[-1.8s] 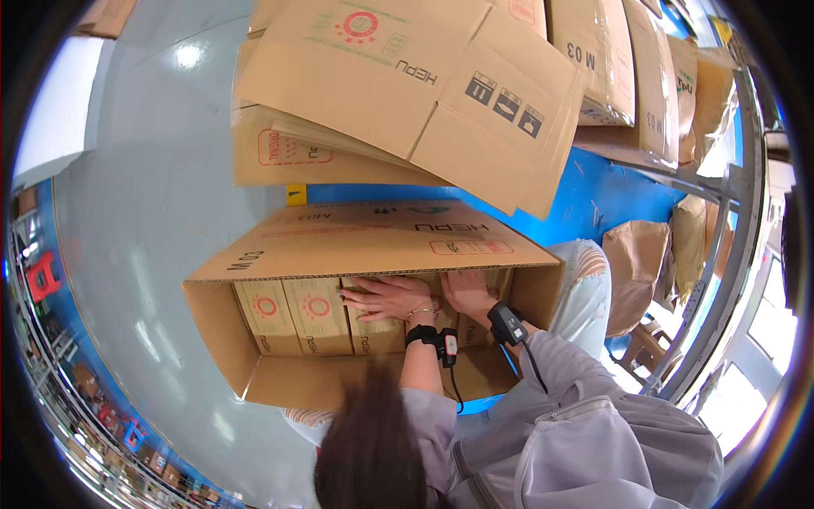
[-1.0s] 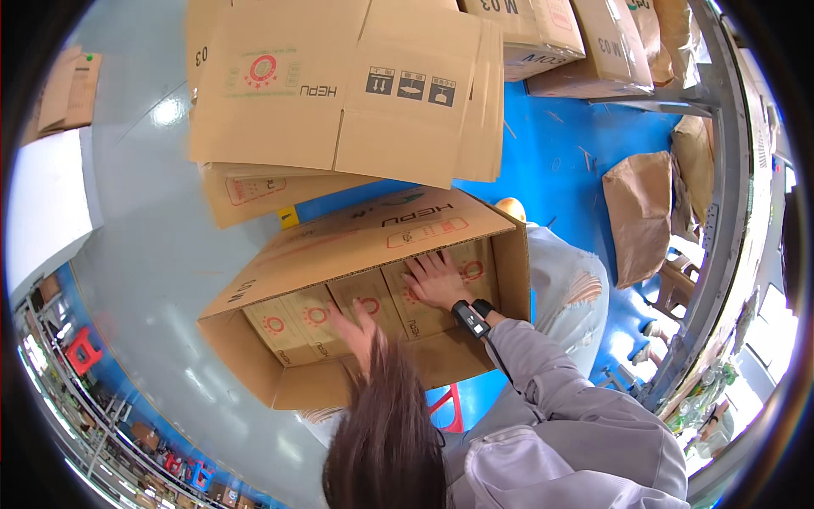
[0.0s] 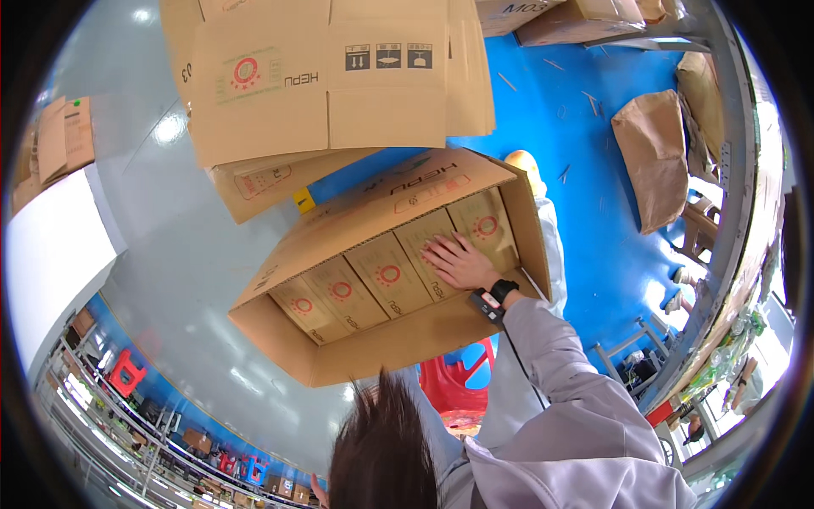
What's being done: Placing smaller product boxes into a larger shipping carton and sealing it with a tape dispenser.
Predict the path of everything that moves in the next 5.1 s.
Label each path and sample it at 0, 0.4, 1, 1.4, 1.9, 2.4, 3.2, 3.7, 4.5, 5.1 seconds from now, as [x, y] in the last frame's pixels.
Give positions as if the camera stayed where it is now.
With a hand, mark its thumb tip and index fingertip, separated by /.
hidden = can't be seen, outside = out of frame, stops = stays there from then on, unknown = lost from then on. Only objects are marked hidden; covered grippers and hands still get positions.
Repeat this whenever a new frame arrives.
left hand: [323, 473]/[308, 471] [350, 487]/[333, 484] unknown

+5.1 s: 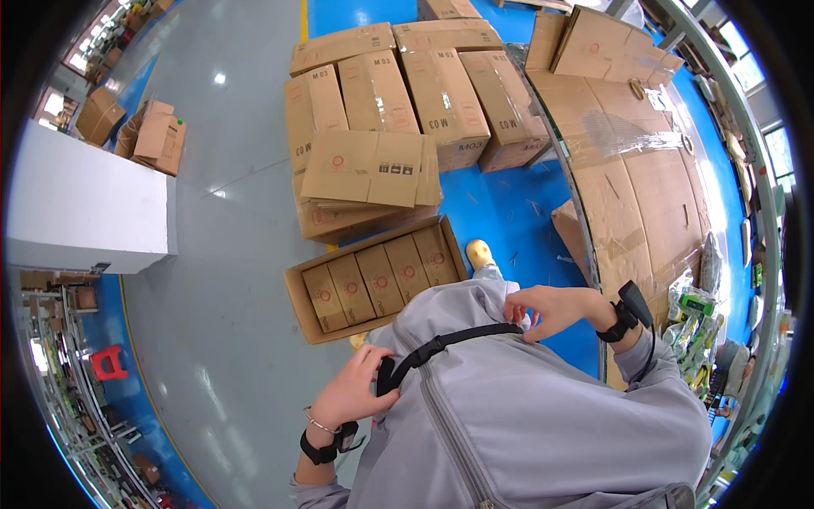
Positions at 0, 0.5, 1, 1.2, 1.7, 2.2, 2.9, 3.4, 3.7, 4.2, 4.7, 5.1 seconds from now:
left hand: [399, 389]/[390, 360] [388, 394]/[383, 395] [385, 431]/[379, 430] [394, 435]/[383, 430] [484, 297]/[441, 249] [476, 280]/[460, 274] [484, 301]/[470, 287] [489, 309]/[465, 294] [473, 298]/[456, 277] [458, 277]/[432, 265] [432, 275]/[422, 263] [447, 272]/[444, 259]
right hand: [522, 339]/[513, 321] [491, 334]/[492, 328] [473, 357]/[469, 349] [469, 355]/[465, 349] [285, 223]/[279, 230] [316, 224]/[318, 215] [296, 170]/[289, 176] [289, 235]/[263, 240] [289, 280]/[288, 275] [296, 238]/[296, 233] [291, 267]/[293, 263] [288, 253]/[288, 248]

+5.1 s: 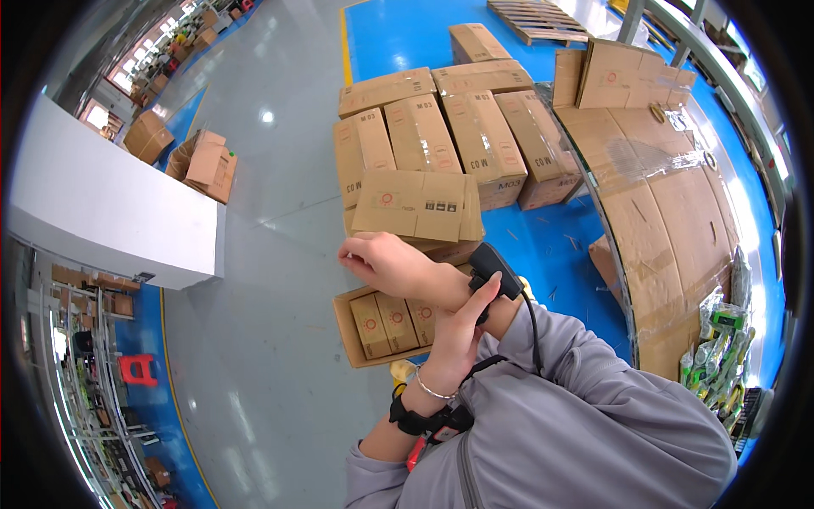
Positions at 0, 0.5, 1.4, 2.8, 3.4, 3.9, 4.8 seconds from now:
large brown M03 shipping carton: [399, 319] [399, 319] [399, 319] [399, 319] [399, 319] [410, 270] [412, 288]
left hand: [485, 281]/[483, 273] [479, 268]/[477, 265] [493, 278]/[496, 270] [401, 309]/[385, 313] [331, 339]/[314, 346] [350, 344]/[338, 342] [376, 324]/[354, 335]
right hand: [348, 264]/[348, 260] [353, 257]/[354, 254] [382, 245]/[381, 242] [430, 314]/[436, 305] [511, 278]/[517, 284] [472, 298]/[479, 300] [468, 305]/[460, 295]

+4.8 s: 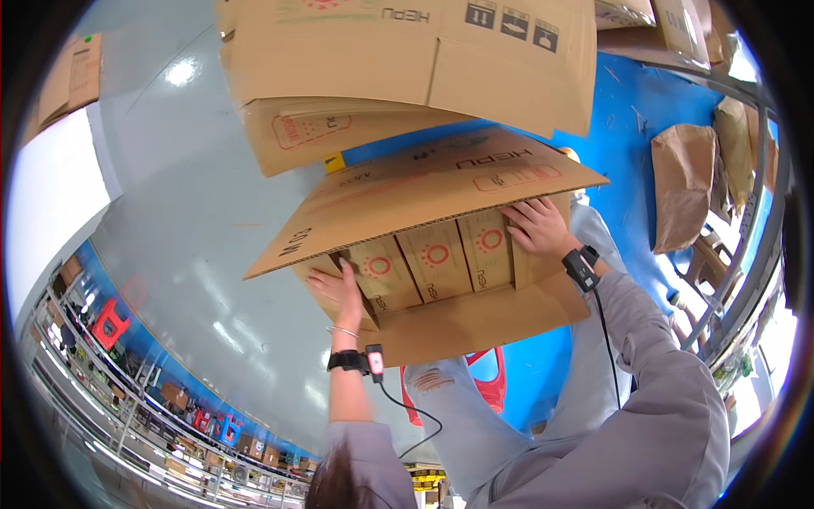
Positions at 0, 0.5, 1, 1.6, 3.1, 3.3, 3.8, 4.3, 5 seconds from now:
left hand: [341, 256]/[306, 268] [332, 250]/[301, 263] [454, 506]/[457, 493] unknown
right hand: [513, 227]/[502, 206] [514, 242]/[509, 212] [625, 433]/[628, 428] [650, 508]/outside [645, 461]/[650, 452] [668, 454]/[675, 446] [669, 478]/[675, 460] [613, 143]/[589, 96] [372, 101]/[370, 86]

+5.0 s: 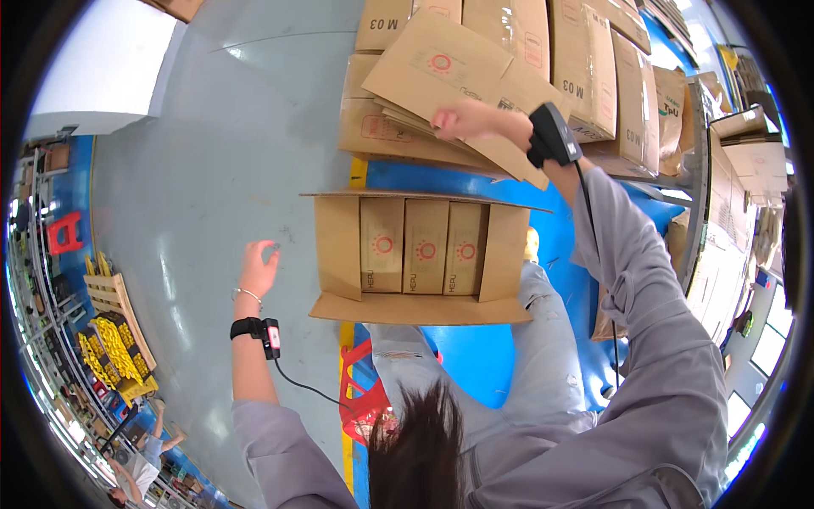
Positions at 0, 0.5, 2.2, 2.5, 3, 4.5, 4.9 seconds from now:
large brown M03 shipping carton: [424, 255] [424, 255] [413, 283] [412, 280] [412, 275] [385, 281] [377, 273]
left hand: [275, 253]/[270, 243] [239, 231]/[234, 220] [377, 278]/[344, 276] [378, 277]/[346, 276] [391, 268]/[365, 267] [365, 235]/[357, 236] [370, 233]/[368, 233]
right hand: [441, 135]/[438, 127] [446, 80]/[447, 80] [471, 249]/[454, 226] [478, 239]/[452, 228] [484, 230]/[461, 219] [394, 248]/[367, 230] [358, 255]/[343, 227]

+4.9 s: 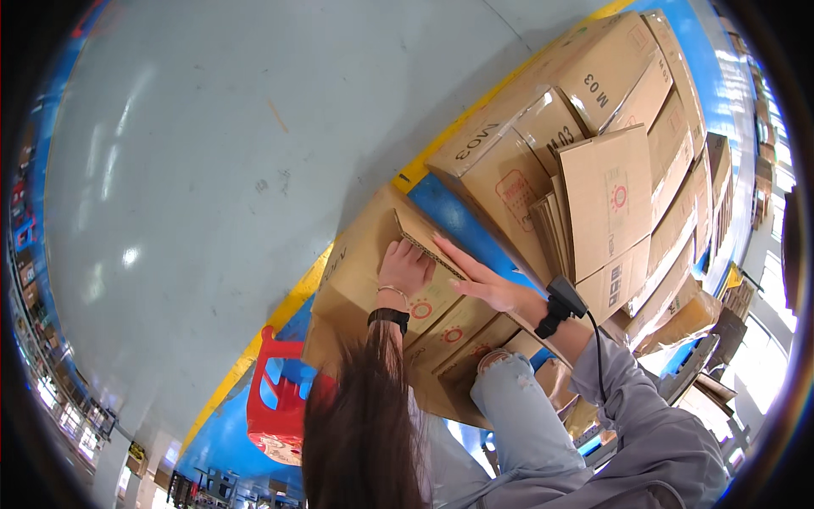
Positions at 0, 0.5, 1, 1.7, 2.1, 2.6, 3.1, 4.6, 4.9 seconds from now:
large brown M03 shipping carton: [426, 308] [420, 304] [442, 319] [432, 323] [451, 327] [464, 332] [455, 330] [450, 309] [445, 304]
left hand: [431, 259]/[426, 256] [422, 263]/[419, 250] [329, 266]/[334, 263] [380, 217]/[373, 193] [381, 217]/[377, 192] [468, 290]/[476, 273] [471, 283]/[479, 267] [419, 316]/[435, 283] [432, 312]/[444, 285]
right hand: [452, 287]/[439, 240] [433, 289]/[428, 240] [391, 303]/[410, 252] [501, 299]/[494, 308] [530, 327]/[526, 321] [521, 377]/[520, 371] [411, 413]/[406, 400] [445, 352]/[446, 350] [440, 330]/[465, 308]

